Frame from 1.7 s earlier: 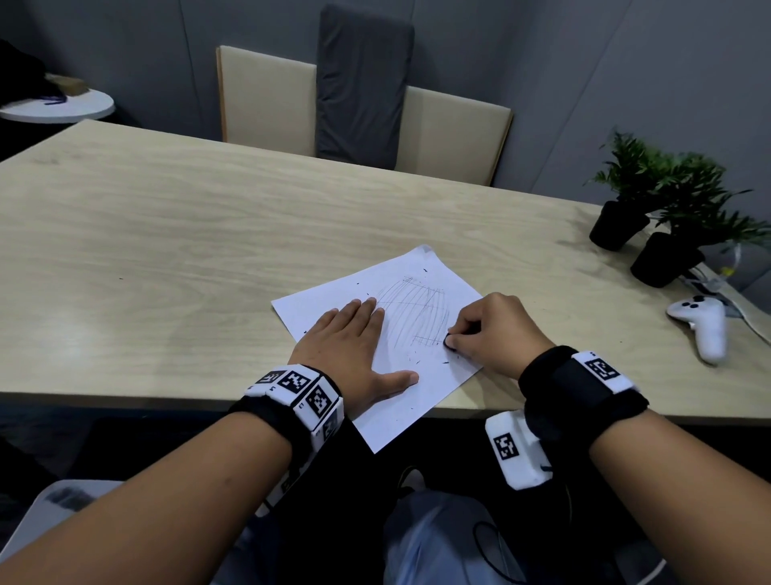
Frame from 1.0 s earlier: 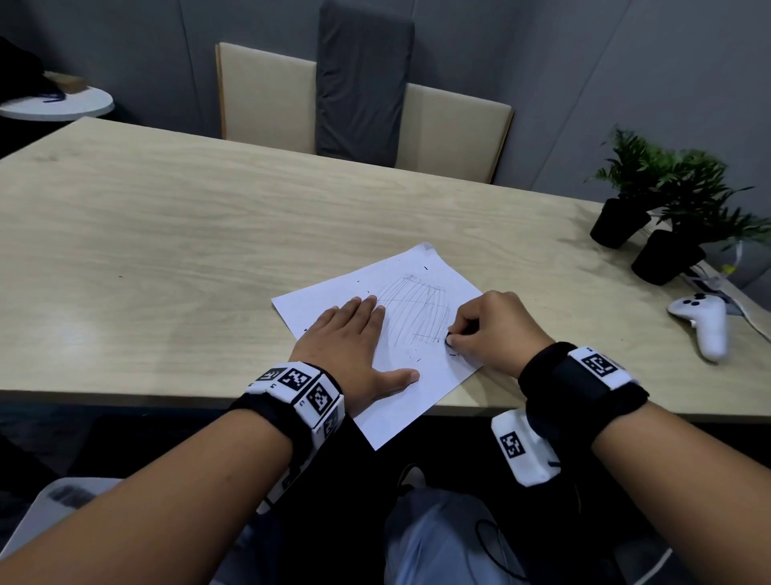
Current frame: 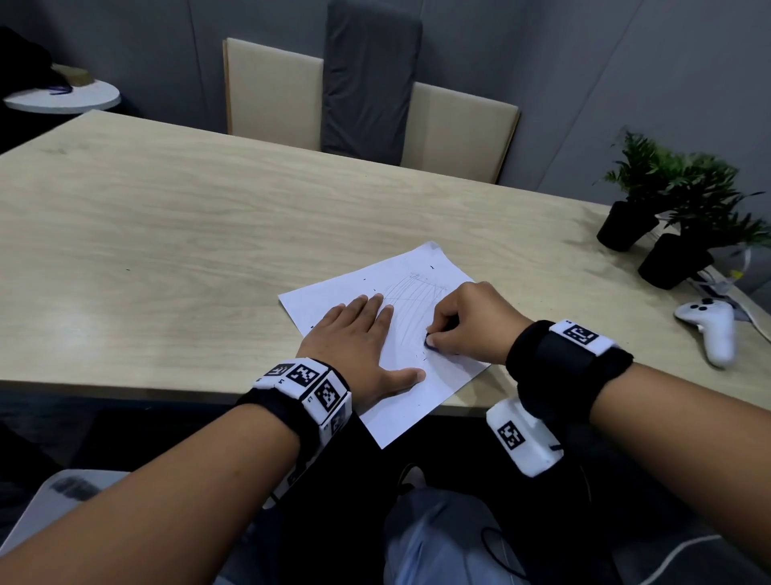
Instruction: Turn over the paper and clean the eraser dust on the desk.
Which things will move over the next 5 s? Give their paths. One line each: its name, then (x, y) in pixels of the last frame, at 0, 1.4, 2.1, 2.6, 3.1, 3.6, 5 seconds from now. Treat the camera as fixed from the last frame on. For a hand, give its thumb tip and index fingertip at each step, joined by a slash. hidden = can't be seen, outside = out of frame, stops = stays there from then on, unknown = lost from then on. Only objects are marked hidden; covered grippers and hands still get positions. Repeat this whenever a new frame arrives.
small black eraser: (429, 341) (428, 347) (424, 349) (428, 332) (419, 331) (411, 342) (406, 324)
left hand: (420, 367)/(388, 298) (420, 367)/(388, 297) (421, 367)/(388, 298) (420, 367)/(389, 298) (420, 367)/(385, 297) (421, 369)/(378, 295) (411, 366)/(371, 287)
right hand: (438, 338)/(439, 343) (437, 345)/(438, 349) (429, 348)/(433, 351) (434, 331)/(437, 336) (426, 331)/(427, 337) (419, 339)/(422, 344) (414, 319)/(411, 319)

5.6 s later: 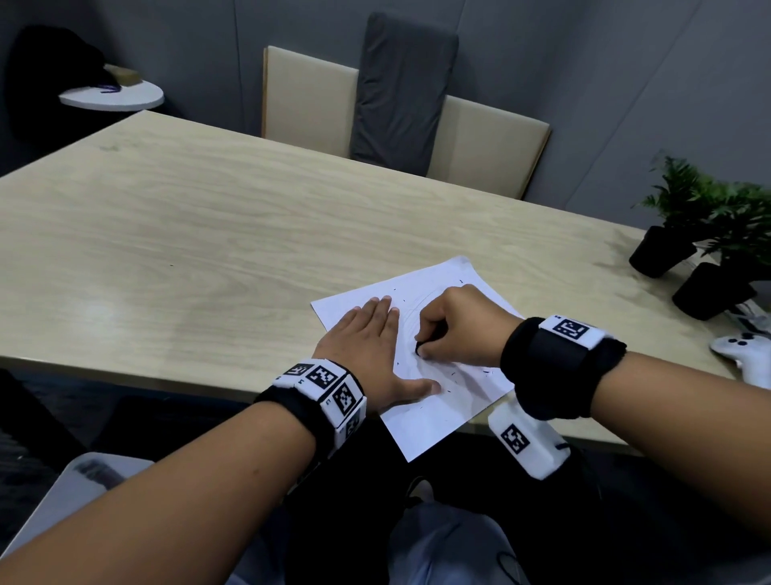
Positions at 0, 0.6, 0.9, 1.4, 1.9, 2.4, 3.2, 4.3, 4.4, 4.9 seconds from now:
small black eraser: (419, 350) (415, 340) (413, 331) (404, 336) (406, 316) (395, 329) (404, 300) (414, 300) (407, 311) (409, 310)
left hand: (436, 383)/(393, 301) (437, 382)/(387, 299) (439, 383)/(382, 297) (438, 381)/(382, 296) (438, 383)/(382, 298) (439, 382)/(377, 296) (439, 382)/(377, 296) (438, 383)/(383, 297) stops
right hand: (428, 348)/(430, 351) (422, 339)/(415, 334) (419, 331)/(411, 332) (411, 332)/(406, 333) (414, 315)/(407, 316) (403, 325)/(399, 325) (409, 299)/(406, 299) (419, 298)/(415, 298) (415, 306)/(411, 306) (415, 307)/(412, 308)

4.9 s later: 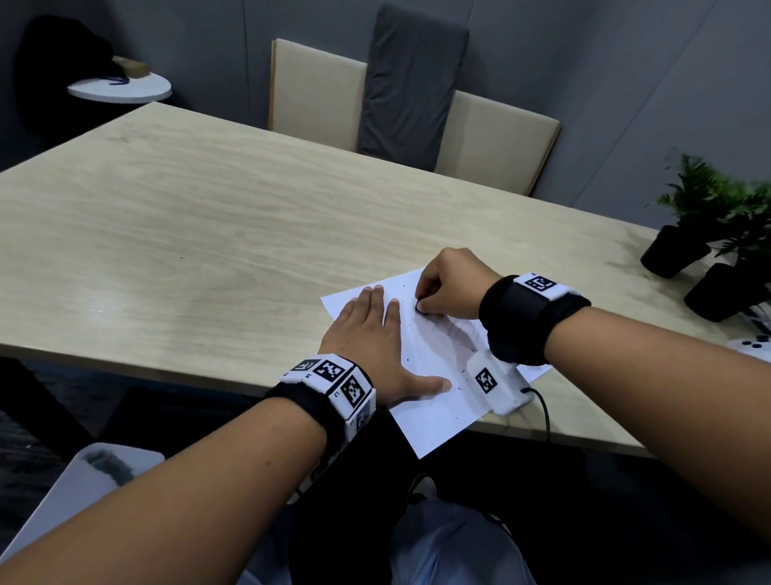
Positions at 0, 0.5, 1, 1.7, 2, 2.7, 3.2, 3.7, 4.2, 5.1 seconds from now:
white paper sheet with pencil sketch: (429, 339) (429, 339) (429, 339) (429, 339) (429, 339) (429, 339) (429, 339) (429, 339) (429, 339) (448, 339)
small black eraser: (419, 306) (420, 307) (423, 317) (423, 303) (441, 334) (434, 309) (433, 309) (432, 324) (431, 334) (476, 361)
left hand: (448, 380)/(393, 292) (448, 380)/(394, 293) (448, 382)/(394, 293) (448, 380)/(396, 294) (447, 382)/(394, 294) (447, 382)/(395, 294) (446, 382)/(394, 294) (446, 382)/(396, 294) (448, 383)/(396, 294) (465, 375)/(433, 310)
right hand: (425, 303)/(422, 304) (426, 301)/(420, 300) (430, 318)/(420, 315) (430, 310)/(418, 307) (447, 332)/(433, 333) (441, 312)/(428, 314) (439, 312)/(425, 311) (438, 327)/(425, 328) (439, 339)/(423, 338) (484, 356)/(475, 353)

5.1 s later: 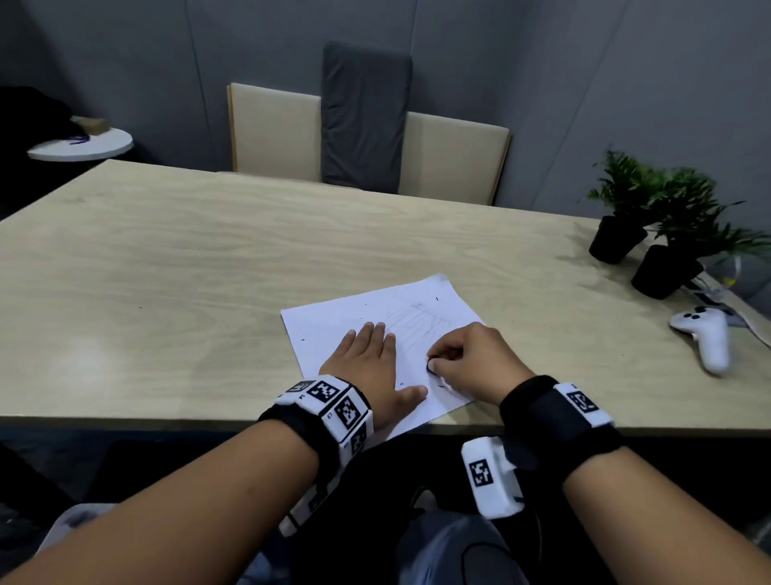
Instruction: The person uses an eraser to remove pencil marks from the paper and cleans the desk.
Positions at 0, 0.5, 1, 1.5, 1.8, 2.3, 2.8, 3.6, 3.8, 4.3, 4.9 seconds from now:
small black eraser: (431, 367) (411, 373) (421, 368) (436, 354) (418, 366) (441, 350) (445, 349) (442, 340) (418, 362) (438, 345) (442, 350)
left hand: (423, 382)/(389, 324) (419, 389)/(389, 328) (404, 380)/(392, 329) (406, 378)/(394, 328) (411, 381)/(394, 329) stops
right hand: (438, 362)/(430, 360) (416, 371)/(407, 368) (423, 369)/(418, 366) (438, 351)/(433, 348) (421, 362)/(416, 359) (446, 345)/(442, 345) (450, 347)/(445, 349) (444, 338)/(441, 339) (421, 359)/(420, 360) (442, 339)/(440, 340) (451, 343)/(446, 345)

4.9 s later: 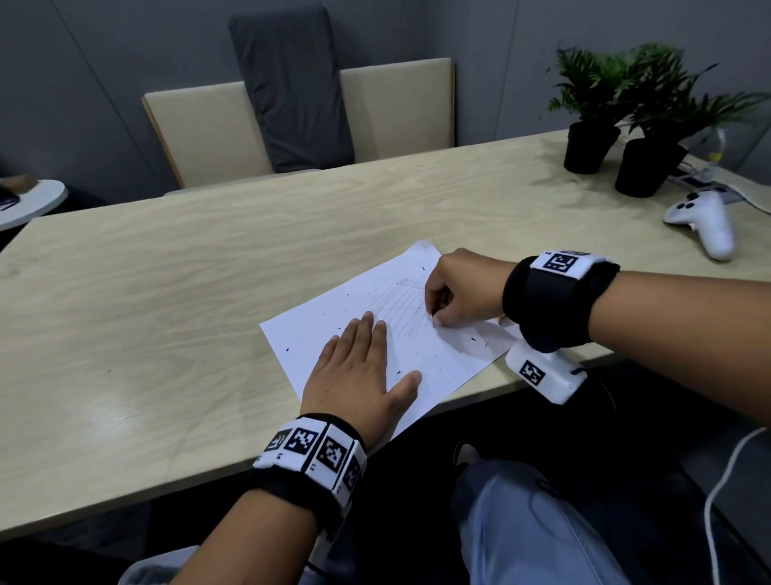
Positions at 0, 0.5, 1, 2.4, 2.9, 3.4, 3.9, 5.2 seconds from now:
small black eraser: (436, 321) (438, 325) (457, 326) (439, 305) (434, 324) (448, 296) (436, 306) (435, 293)
left hand: (413, 364)/(379, 311) (401, 354)/(374, 306) (417, 353)/(386, 307) (430, 361)/(387, 307) stops
right hand: (443, 312)/(439, 315) (445, 319)/(441, 322) (461, 323)/(461, 323) (442, 303)/(438, 305) (440, 317)/(435, 318) (452, 294)/(449, 296) (442, 299)/(437, 301) (439, 287)/(436, 291)

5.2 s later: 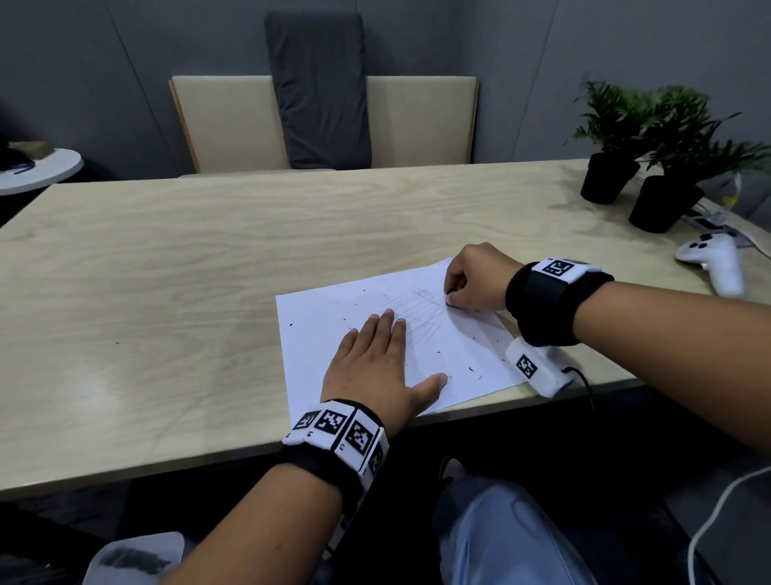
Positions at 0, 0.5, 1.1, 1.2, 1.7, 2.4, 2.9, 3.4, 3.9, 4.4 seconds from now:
white paper sheet with pencil sketch: (410, 337) (410, 337) (410, 337) (410, 337) (410, 337) (410, 337) (410, 337) (410, 337) (395, 336) (393, 336)
small black eraser: (449, 302) (430, 329) (439, 318) (422, 348) (434, 328) (416, 342) (429, 319) (409, 335) (422, 316) (408, 326)
left hand: (440, 369)/(400, 310) (440, 368)/(399, 310) (439, 369)/(396, 309) (439, 370)/(397, 309) (440, 368)/(393, 308) (439, 368)/(384, 309) (441, 371)/(378, 309) (440, 370)/(371, 309) stops
right hand: (453, 296)/(450, 300) (437, 321)/(435, 323) (444, 311)/(440, 315) (429, 340)/(424, 344) (441, 325)/(437, 329) (426, 331)/(422, 335) (436, 314)/(432, 320) (415, 331)/(410, 337) (428, 310)/(426, 315) (412, 322)/(407, 330)

